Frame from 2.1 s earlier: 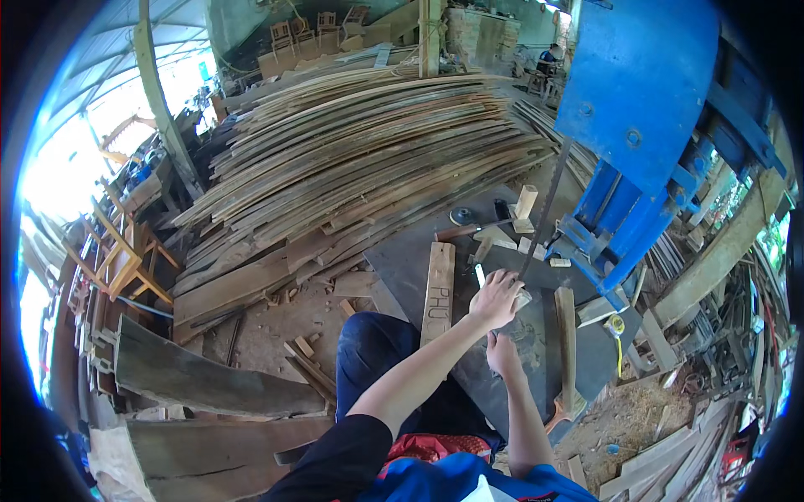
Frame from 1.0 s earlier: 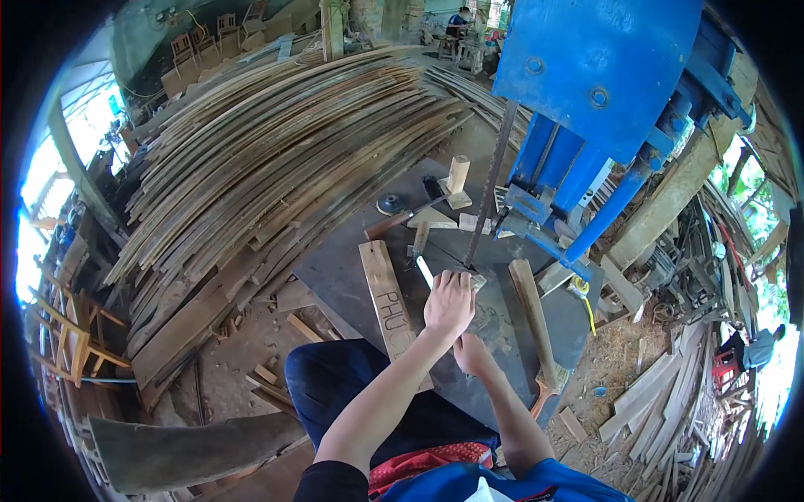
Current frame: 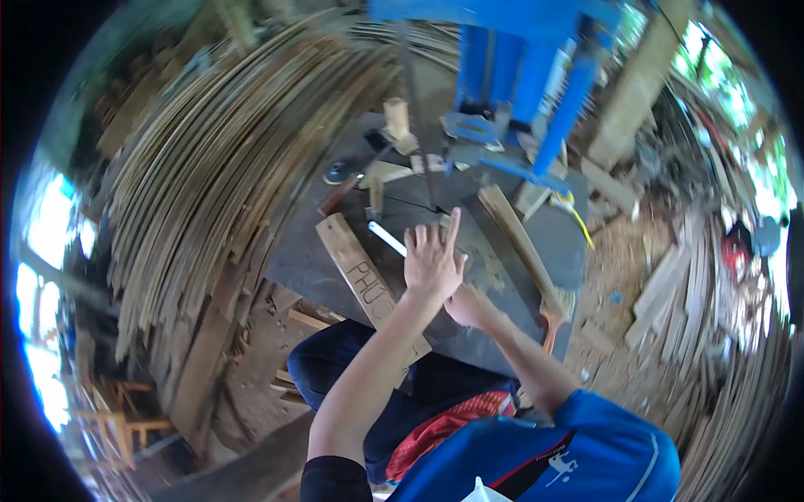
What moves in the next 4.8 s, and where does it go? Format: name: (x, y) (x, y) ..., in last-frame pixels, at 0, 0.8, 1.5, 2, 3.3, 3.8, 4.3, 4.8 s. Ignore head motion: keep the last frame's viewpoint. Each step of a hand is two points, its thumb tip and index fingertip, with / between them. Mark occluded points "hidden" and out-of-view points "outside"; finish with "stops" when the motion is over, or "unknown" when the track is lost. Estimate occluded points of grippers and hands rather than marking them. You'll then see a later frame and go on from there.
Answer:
long flat metal file: (396, 245) (385, 235) (409, 249) (412, 252) (421, 249) (402, 233) (408, 246) (406, 245)
small flat wooden workpiece: (452, 252) (426, 249) (449, 240) (449, 244) (440, 249) (448, 250) (458, 252) (447, 234)
left hand: (462, 255)/(454, 207) (433, 242)/(434, 221) (450, 250)/(453, 223) (458, 248)/(452, 226) outside/(410, 501) (408, 375)/(464, 279) (466, 247)/(465, 242) (452, 239)/(447, 216)

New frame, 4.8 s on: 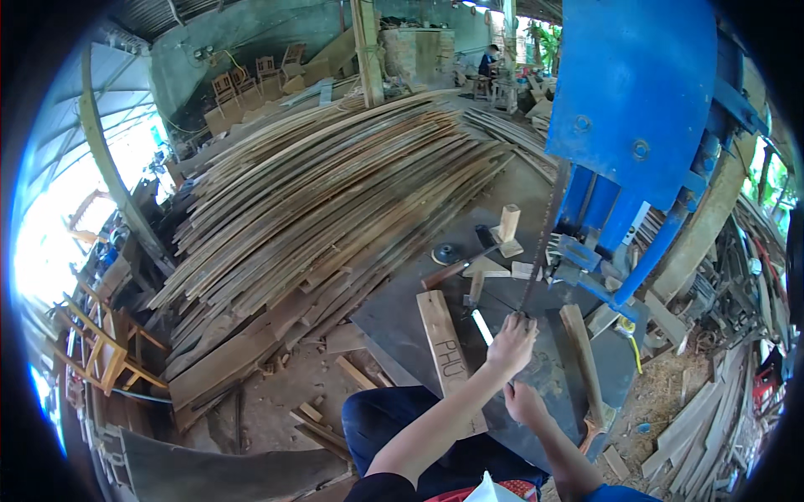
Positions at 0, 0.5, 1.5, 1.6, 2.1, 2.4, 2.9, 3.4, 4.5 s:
long flat metal file: (487, 336) (485, 344) (514, 385) (512, 383) (486, 337) (515, 385) (487, 337) (496, 343) (487, 329)
small flat wooden workpiece: (523, 336) (524, 341) (522, 339) (523, 339) (525, 338) (524, 340) (524, 338) (534, 345) (515, 352)
left hand: (530, 340)/(531, 320) (530, 343)/(532, 330) (525, 345)/(531, 331) (525, 346)/(531, 331) (525, 346)/(533, 333) (525, 343)/(533, 329) (523, 345)/(533, 332) (532, 353)/(540, 338) (533, 347)/(538, 336)
right hand: (506, 385)/(513, 392) (510, 385)/(517, 391) (516, 395)/(522, 403) (515, 392)/(522, 401) (508, 390)/(514, 398) (517, 396)/(523, 406) (503, 387)/(512, 397) (511, 392)/(516, 397) (495, 388)/(498, 398)

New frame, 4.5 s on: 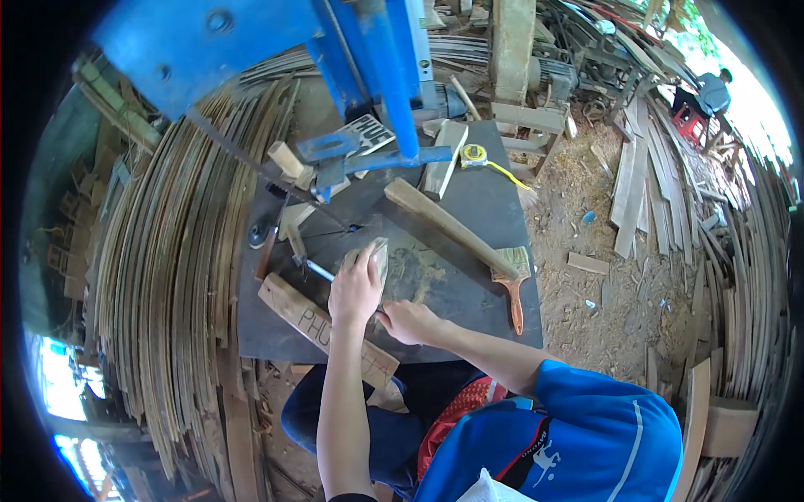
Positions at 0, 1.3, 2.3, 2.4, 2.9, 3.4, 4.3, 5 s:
long flat metal file: (327, 275) (383, 322) (393, 319) (387, 315) (396, 307) (355, 279) (408, 305) (410, 304)
right hand: (379, 318)/(394, 322) (390, 329)/(405, 336) (420, 340)/(434, 343) (406, 330)/(420, 333) (409, 321)/(423, 320) (404, 310)/(419, 305) (425, 323)/(439, 320) (419, 318)/(435, 317)

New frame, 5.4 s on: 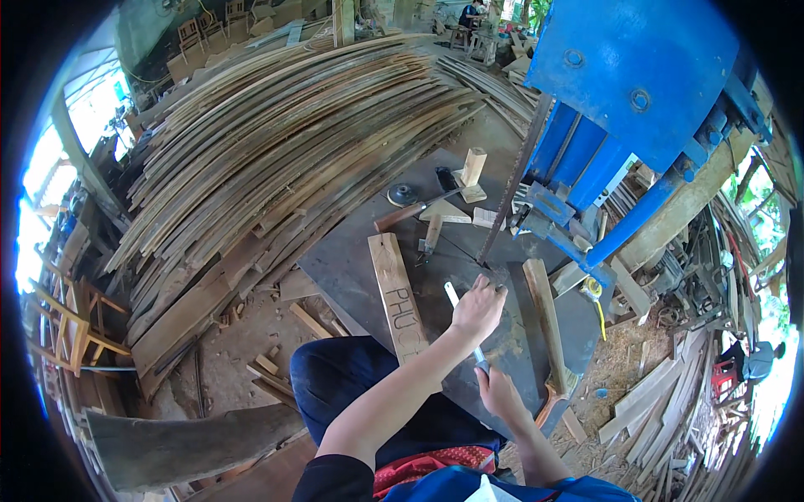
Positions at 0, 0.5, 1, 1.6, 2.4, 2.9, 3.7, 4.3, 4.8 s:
long flat metal file: (479, 354) (475, 348) (459, 296) (450, 290) (451, 290) (450, 289) (449, 286) (477, 349) (476, 347)
left hand: (490, 305)/(501, 292) (489, 302)/(496, 288) (502, 292)/(500, 291) (493, 302)/(502, 290) stops
right hand: (478, 370)/(485, 378) (475, 364)/(482, 370) (479, 345)/(488, 352) (472, 350)/(481, 361) (469, 345)/(478, 355) (468, 345)/(477, 352) (467, 341)/(475, 350) (474, 364)/(483, 367) (476, 364)/(484, 372)

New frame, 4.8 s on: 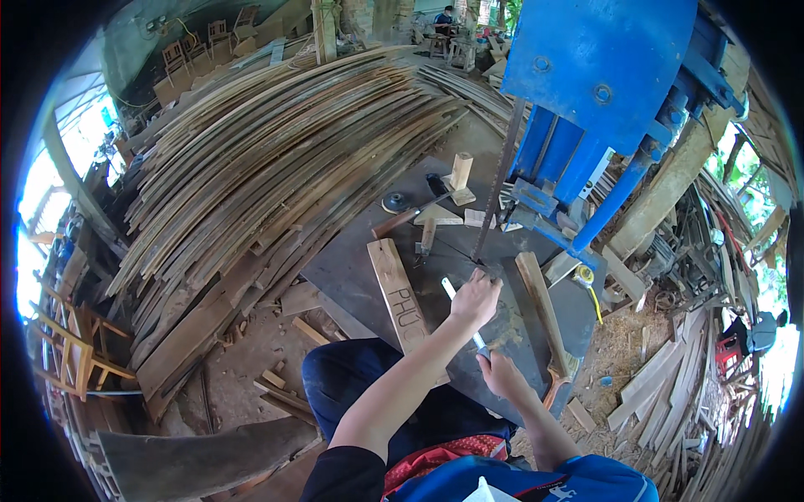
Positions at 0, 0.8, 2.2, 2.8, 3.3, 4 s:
long flat metal file: (479, 340) (481, 338) (479, 336) (474, 332) (453, 300) (474, 339)
small flat wooden workpiece: (486, 291) (489, 291) hidden (466, 304) (466, 304) (490, 304)
left hand: (491, 297)/(495, 285) (493, 297)/(496, 283) (513, 290)/(510, 273) (468, 480)/(503, 472) (482, 422)/(502, 415) (508, 311)/(508, 288)

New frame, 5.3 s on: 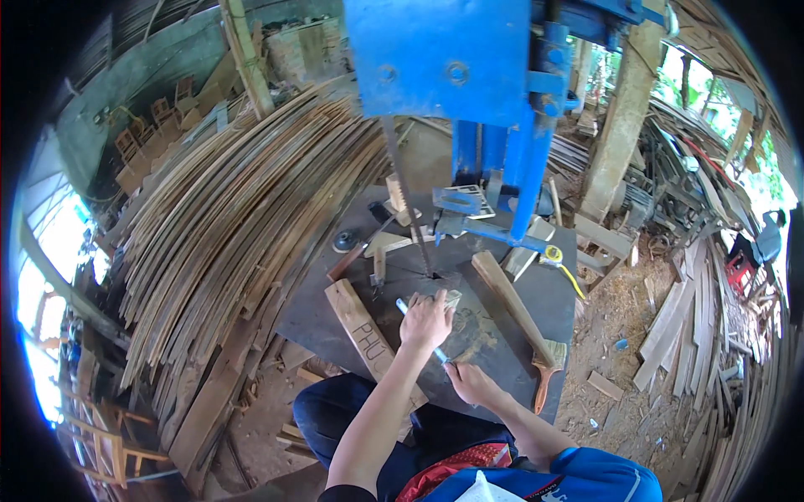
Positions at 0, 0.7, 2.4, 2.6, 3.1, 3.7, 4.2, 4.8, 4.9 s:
long flat metal file: (440, 354) (416, 314) (416, 317) (409, 311) (412, 311) (412, 308) (413, 312) (447, 358) (447, 359)

